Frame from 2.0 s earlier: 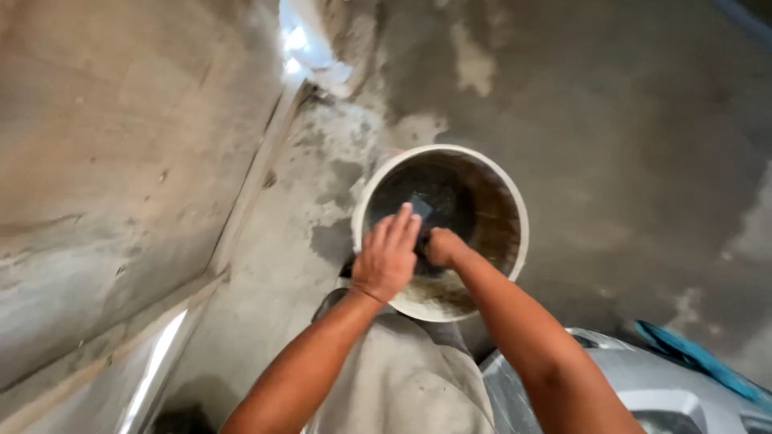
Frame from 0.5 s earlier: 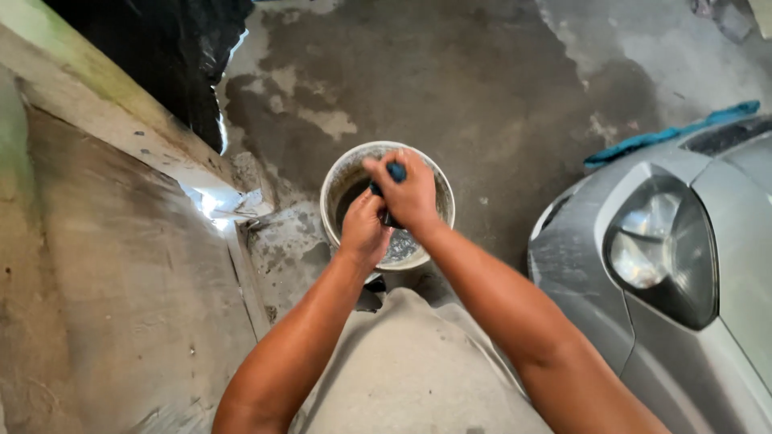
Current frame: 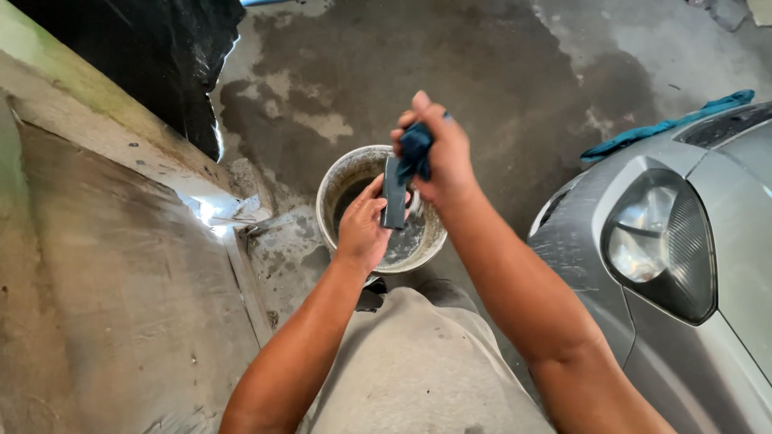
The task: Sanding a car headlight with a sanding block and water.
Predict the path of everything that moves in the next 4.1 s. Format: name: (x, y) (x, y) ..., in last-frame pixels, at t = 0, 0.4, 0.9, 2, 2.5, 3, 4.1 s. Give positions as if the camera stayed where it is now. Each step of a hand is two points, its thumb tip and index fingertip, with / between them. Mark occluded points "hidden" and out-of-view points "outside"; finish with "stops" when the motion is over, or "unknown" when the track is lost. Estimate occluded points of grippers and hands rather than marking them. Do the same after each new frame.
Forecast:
dark gray sanding block: (394, 193) (390, 198) (383, 194) (551, 260) (583, 275) (567, 284) (588, 270)
small dark teal cloth: (416, 147) (398, 177) (399, 159) (665, 285) (659, 258) (677, 297) (730, 228)
left hand: (382, 201)/(391, 174) (392, 192)/(395, 166) (377, 202)/(377, 173) (548, 259)/(557, 245) (581, 278)/(580, 260) (566, 286)/(564, 269) (598, 270)/(584, 255)
right hand: (420, 104)/(417, 122) (390, 174)/(402, 150) (396, 136)/(394, 157) (669, 289)/(683, 275) (634, 292)/(632, 267) (683, 337)/(663, 318) (711, 247)/(710, 228)

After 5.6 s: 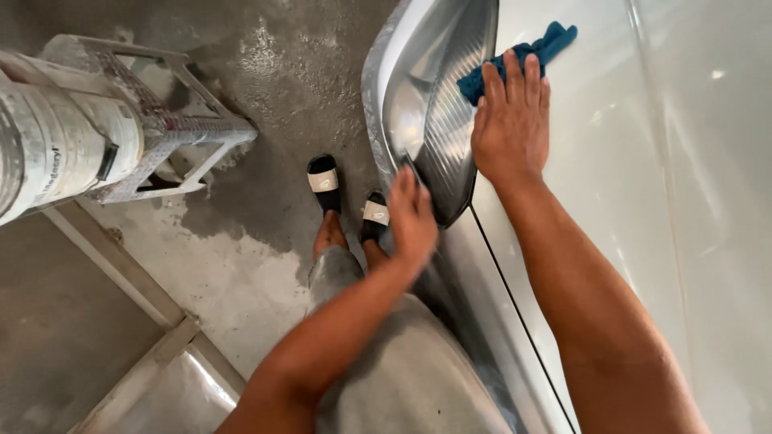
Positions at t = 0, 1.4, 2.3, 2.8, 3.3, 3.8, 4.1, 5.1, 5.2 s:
dark gray sanding block: (408, 174) (411, 128) (397, 164) (389, 141) (390, 122) (396, 164) (388, 137) (395, 164) (407, 194)
left hand: (425, 191)/(409, 168) (430, 151)/(410, 124) (402, 172)/(392, 152) (397, 142)/(386, 127) (400, 130)/(385, 118) (400, 168)/(392, 148) (389, 140)/(384, 124) (402, 168)/(393, 149) (411, 199)/(402, 176)

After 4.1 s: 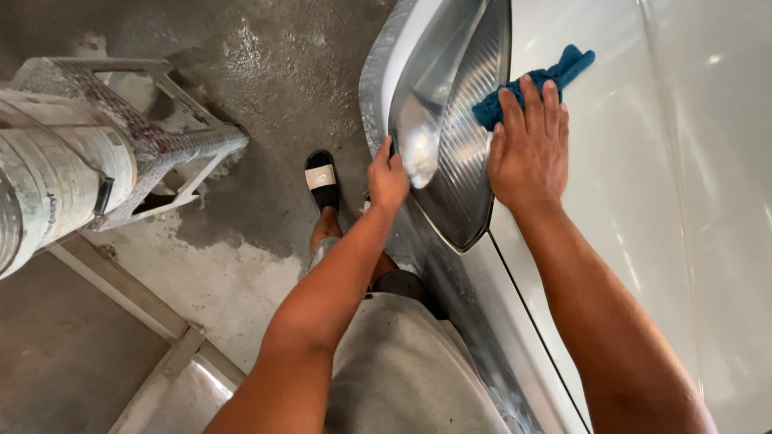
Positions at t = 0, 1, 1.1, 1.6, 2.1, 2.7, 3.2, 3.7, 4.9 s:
dark gray sanding block: (393, 152) (403, 181) (417, 211) (429, 202) (430, 185) (406, 127) (404, 116) (404, 112) (408, 91)
left hand: (395, 155)/(388, 138) (411, 185)/(400, 165) (422, 217)/(411, 194) (433, 216)/(425, 188) (429, 202)/(427, 169) (410, 154)/(409, 127) (404, 129)/(406, 102) (402, 122)/(403, 96) (399, 117)/(405, 85)

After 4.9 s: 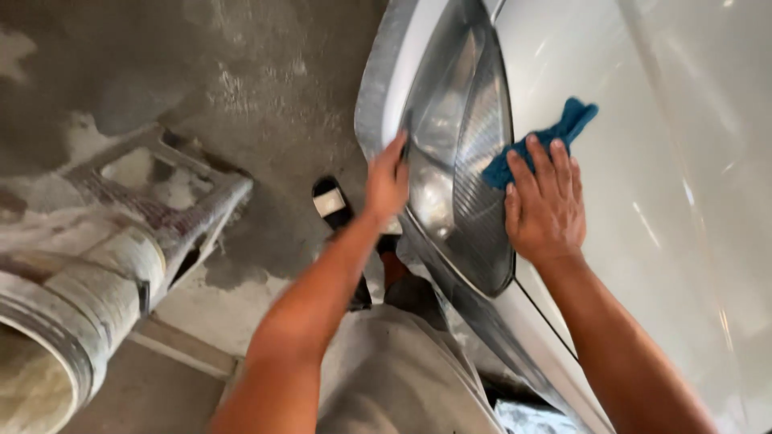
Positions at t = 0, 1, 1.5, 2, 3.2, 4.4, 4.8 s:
dark gray sanding block: (405, 140) (344, 235) (363, 225) (452, 242) (417, 140) (444, 164) (422, 111)
small dark teal cloth: (539, 143) (444, 87) (448, 228) (509, 97) stops
left hand: (401, 166)/(402, 135) (346, 242)/(346, 216) (365, 233)/(360, 208) (457, 269)/(454, 235) (420, 164)/(421, 131) (436, 189)/(451, 152) (415, 130)/(419, 100)
right hand: (511, 189)/(512, 156) (428, 136)/(426, 103) (463, 249)/(448, 230) (489, 146)/(488, 114) (493, 142)/(491, 111) stops

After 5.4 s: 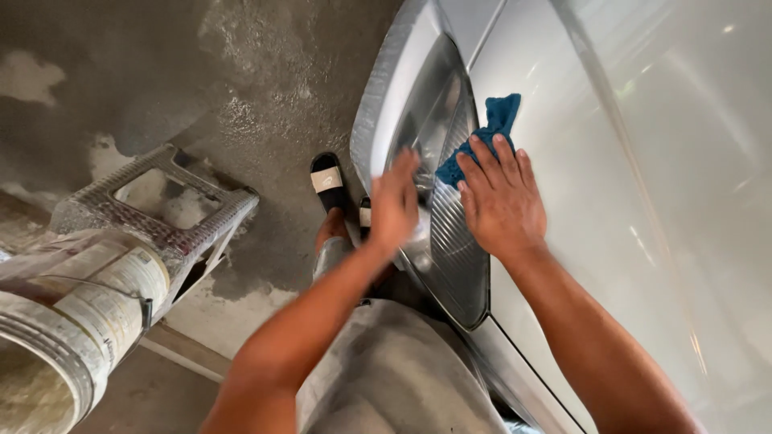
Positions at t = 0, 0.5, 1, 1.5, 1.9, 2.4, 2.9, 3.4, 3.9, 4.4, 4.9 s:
dark gray sanding block: (408, 164) (414, 143) (415, 136) (311, 226) (315, 227) (406, 200) (453, 177) (454, 181) (449, 190) (437, 197) (357, 285)
small dark teal cloth: (480, 141) (480, 145) (478, 142) (416, 87) (403, 211) (446, 291) (525, 292) (526, 289) (523, 290) (523, 290) (455, 258)
left hand: (408, 183)/(416, 156) (411, 167)/(420, 140) (411, 163)/(416, 132) (308, 240)/(310, 211) (316, 235)/(314, 207) (403, 222)/(410, 189) (457, 215)/(471, 177) (449, 215)/(467, 180) (452, 223)/(471, 190) (441, 231)/(457, 198) (363, 296)/(368, 270)
right hand: (464, 185)/(463, 155) (463, 187)/(463, 156) (461, 185)/(461, 154) (411, 131)/(403, 108) (421, 230)/(400, 214) (467, 342)/(444, 321) (518, 322)/(509, 305) (518, 322)/(511, 303) (516, 321)/(509, 303) (515, 323)/(509, 305) (437, 304)/(433, 270)

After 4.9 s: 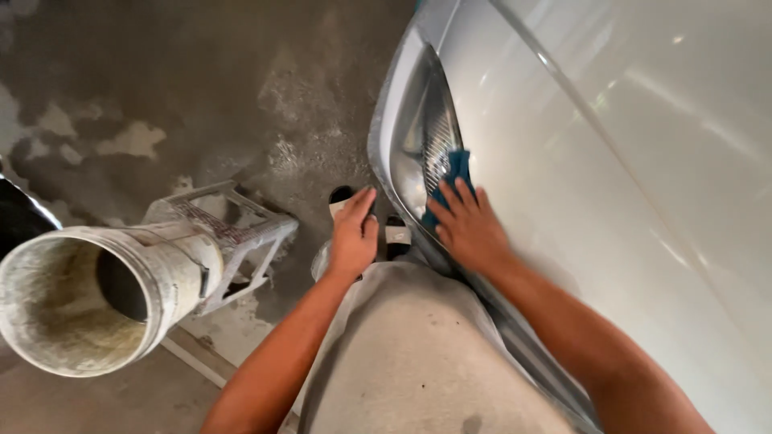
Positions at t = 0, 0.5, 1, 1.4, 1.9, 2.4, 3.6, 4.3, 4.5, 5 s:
dark gray sanding block: (368, 209) (303, 156) (279, 105) (285, 33) outside outside (368, 140) (294, 108) (288, 112) (296, 133)
small dark teal cloth: (448, 187) (418, 124) (423, 175) (380, 95) outside outside (481, 98) (468, 226) (476, 215) (500, 179)
left hand: (373, 220)/(376, 193) (305, 157)/(305, 133) (272, 98)/(287, 79) (274, 23)/(294, 6) outside outside (473, 92)/(491, 92) (436, 207)/(450, 238) (416, 141)/(410, 171) (498, 159)/(498, 175)
right hand: (438, 230)/(432, 201) (410, 162)/(405, 143) (419, 181)/(420, 166) (384, 74)/(387, 92) outside outside (371, 142)/(373, 146) (295, 109)/(296, 115) (289, 113)/(290, 120) (300, 132)/(302, 138)

